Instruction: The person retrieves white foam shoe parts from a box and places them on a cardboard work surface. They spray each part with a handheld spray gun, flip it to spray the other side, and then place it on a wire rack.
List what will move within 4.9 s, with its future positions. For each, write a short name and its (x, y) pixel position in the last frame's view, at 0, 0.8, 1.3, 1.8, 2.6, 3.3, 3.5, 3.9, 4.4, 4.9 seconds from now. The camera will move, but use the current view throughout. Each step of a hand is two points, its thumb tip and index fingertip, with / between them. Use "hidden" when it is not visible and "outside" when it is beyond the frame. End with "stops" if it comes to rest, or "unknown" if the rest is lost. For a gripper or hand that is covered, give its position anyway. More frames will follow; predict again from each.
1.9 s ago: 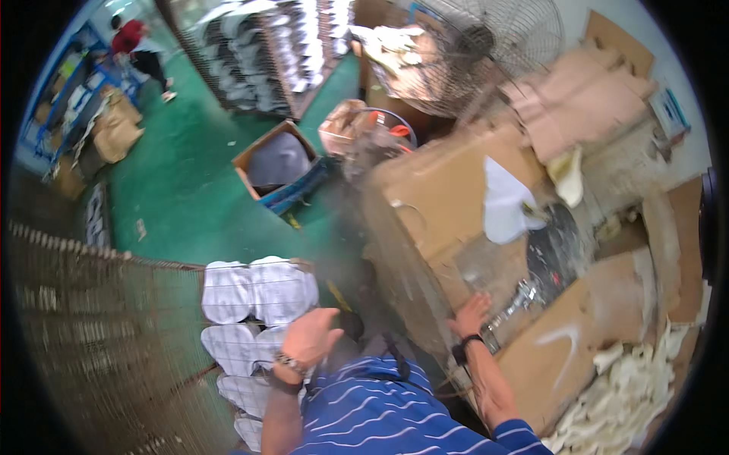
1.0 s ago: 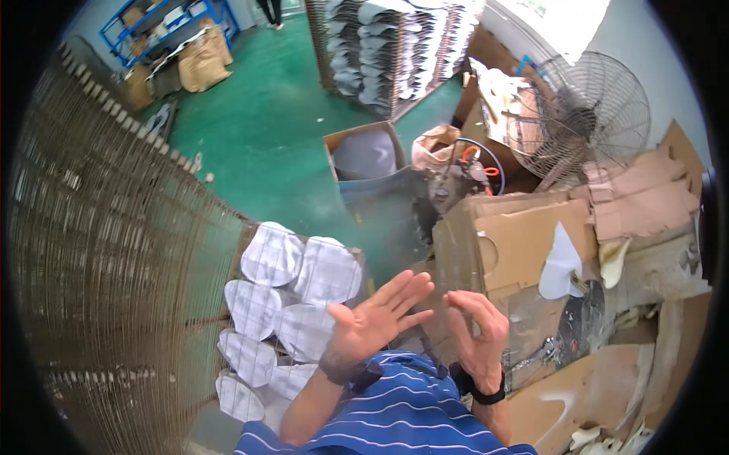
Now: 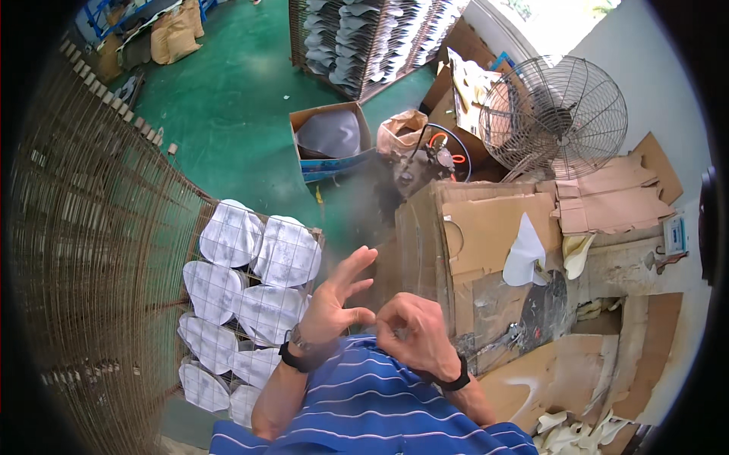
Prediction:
left hand: (378, 323)/(363, 248) (380, 330)/(365, 249) (384, 333)/(365, 254) (380, 339)/(379, 270) (394, 343)/(401, 278) (413, 340)/(408, 272) (410, 337)/(409, 274) (419, 350)/(419, 289) (411, 319)/(398, 281) (445, 315)/(448, 291)
right hand: (382, 323)/(386, 321) (376, 330)/(382, 333) (385, 334)/(387, 332) (389, 342)/(391, 341) (398, 346)/(404, 345) (412, 345)/(417, 343) (413, 344)/(419, 343) (427, 350)/(417, 353) (461, 339)/(453, 338) (491, 383)/(485, 383)

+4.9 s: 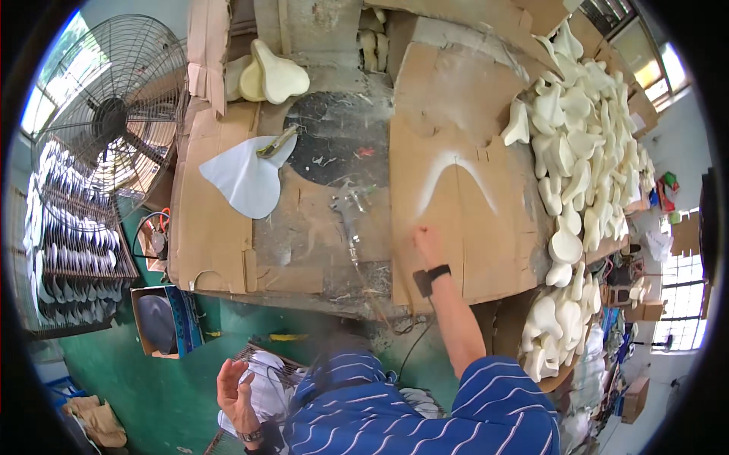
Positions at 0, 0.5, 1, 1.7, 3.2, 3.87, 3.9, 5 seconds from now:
left hand: (245, 381)/(228, 361) (259, 371)/(242, 352) (258, 371)/(239, 351) (221, 378)/(206, 364) (101, 374)/(111, 368) (144, 372)/(150, 372) (152, 373)/(158, 375) (179, 394)/(181, 392)
right hand: (414, 230)/(411, 237) (411, 223)/(413, 230) (340, 261)/(335, 265) (241, 287)/(247, 290) (151, 279)/(152, 279) (169, 297)/(179, 294) (166, 300)/(176, 297) (123, 325)/(124, 324)

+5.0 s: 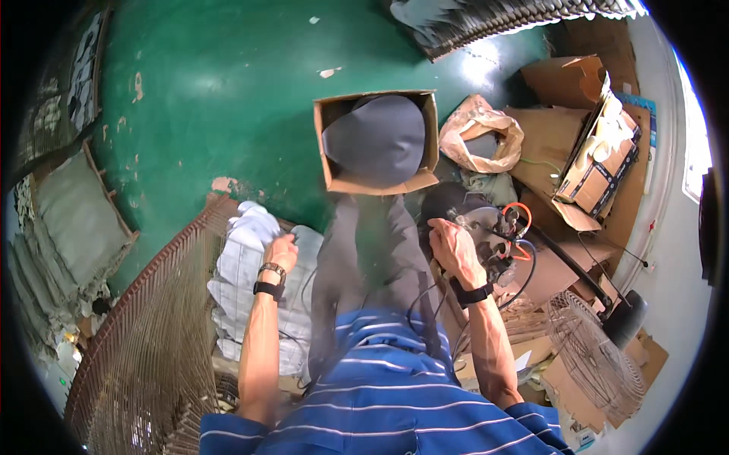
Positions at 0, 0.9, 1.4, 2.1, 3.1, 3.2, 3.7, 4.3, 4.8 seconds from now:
stack of white and dark grey saddle-shaped sheets: (377, 141) (377, 141) (378, 139) (382, 139) (379, 139) (378, 139) (381, 139) (391, 135) (388, 209)
left hand: (292, 248)/(292, 241) (345, 174)/(336, 182) (355, 169)/(335, 180) (356, 170)/(337, 182) (354, 168)/(340, 183) (354, 168)/(340, 184) (356, 172)/(337, 188) (399, 140)/(363, 118) (357, 189)/(348, 173)
right hand: (433, 233)/(432, 224) (406, 157)/(425, 154) (408, 152)/(421, 146) (413, 149)/(422, 146) (399, 151)/(412, 149) (399, 152)/(411, 149) (400, 154)/(411, 150) (373, 169)/(385, 154) (363, 233)/(372, 215)

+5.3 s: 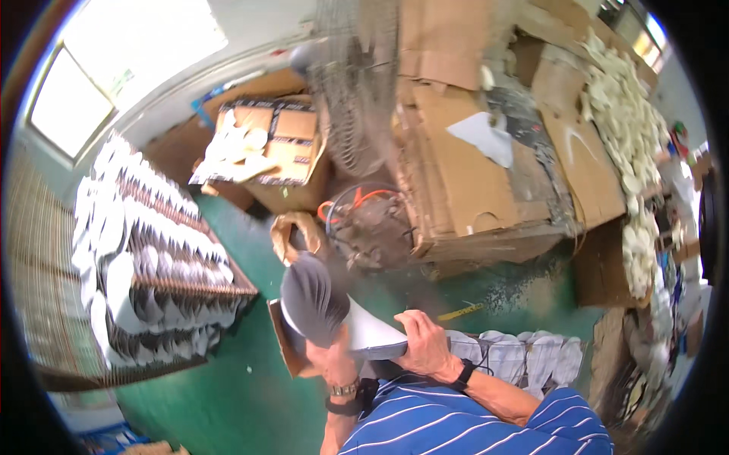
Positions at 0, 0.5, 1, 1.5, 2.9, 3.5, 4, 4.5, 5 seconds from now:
stack of white and dark grey saddle-shaped sheets: (347, 322) (496, 221) (584, 229) (608, 246) (630, 189) (614, 146) (579, 175) stops
left hand: (340, 325)/(326, 317) (495, 213)/(481, 190) (576, 219)/(572, 202) (595, 219)/(590, 218) (615, 183)/(608, 182) (609, 148)/(598, 145) (573, 189)/(561, 191) stops
right hand: (392, 349)/(399, 321) (524, 275)/(506, 269) (604, 286)/(590, 272) (625, 274)/(624, 273) (646, 190)/(639, 188) (632, 160)/(624, 156) (600, 193)/(594, 193) (599, 192)/(596, 191) (598, 187)/(598, 188)

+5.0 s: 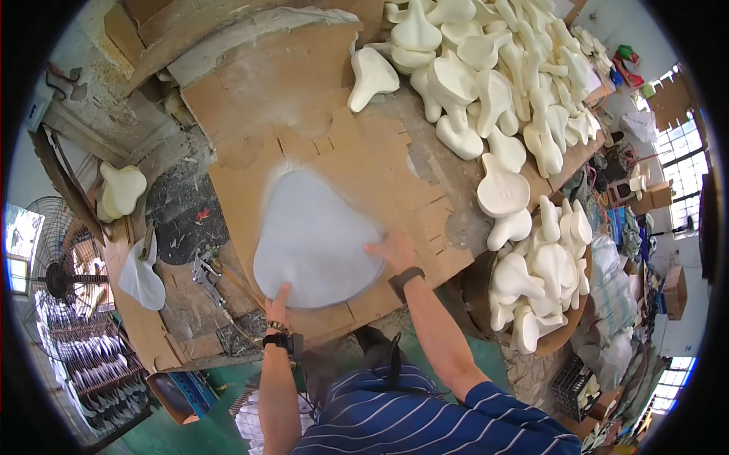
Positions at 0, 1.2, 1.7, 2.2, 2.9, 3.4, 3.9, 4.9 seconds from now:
stack of white and dark grey saddle-shaped sheets: (314, 245) (320, 238) (328, 235) (316, 236) (312, 242) stops
left hand: (284, 285)/(278, 282) (298, 279)/(286, 275) (304, 272)/(290, 278) (296, 272)/(285, 267) (284, 279)/(267, 273) (288, 278)/(269, 271) (280, 270)/(258, 272) (280, 278)/(264, 279)
right hand: (367, 251)/(385, 239) (379, 242)/(386, 232) (389, 233)/(395, 224) (355, 289)/(352, 300) (370, 245)/(381, 233) (373, 241)/(380, 227) (374, 235)/(376, 215) (317, 257)/(312, 234)

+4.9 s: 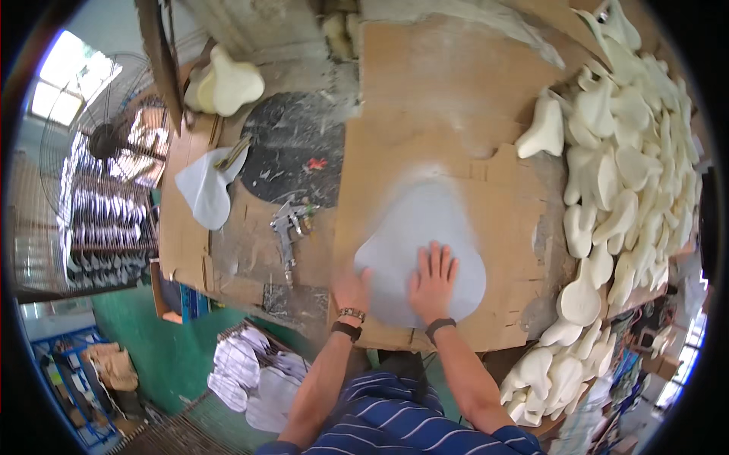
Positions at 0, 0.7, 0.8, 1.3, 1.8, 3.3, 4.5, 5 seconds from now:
metal spray gun with hose: (284, 223) (291, 222) (292, 222) (297, 287) (477, 380) outside outside outside
left hand: (367, 271)/(350, 261) (304, 262)/(294, 251) (308, 263)/(305, 252) (337, 334)/(326, 321) (454, 411)/(446, 397) (309, 352)/(312, 350) (317, 360)/(317, 357) (312, 363)/(313, 359)

